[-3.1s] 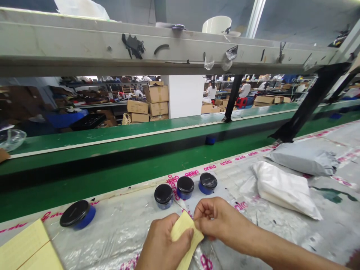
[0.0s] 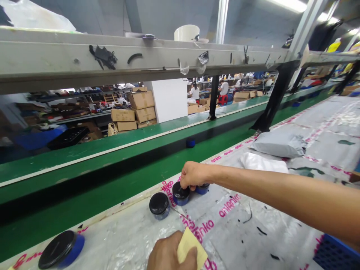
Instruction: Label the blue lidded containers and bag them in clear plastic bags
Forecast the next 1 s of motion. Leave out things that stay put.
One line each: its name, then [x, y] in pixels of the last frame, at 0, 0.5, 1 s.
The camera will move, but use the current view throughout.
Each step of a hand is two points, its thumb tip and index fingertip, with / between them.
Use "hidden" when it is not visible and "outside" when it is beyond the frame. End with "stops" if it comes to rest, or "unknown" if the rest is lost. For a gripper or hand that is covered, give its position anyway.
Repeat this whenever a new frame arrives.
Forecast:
right hand: [184, 188]/[184, 189] [179, 190]/[183, 187] [185, 176]/[182, 176]

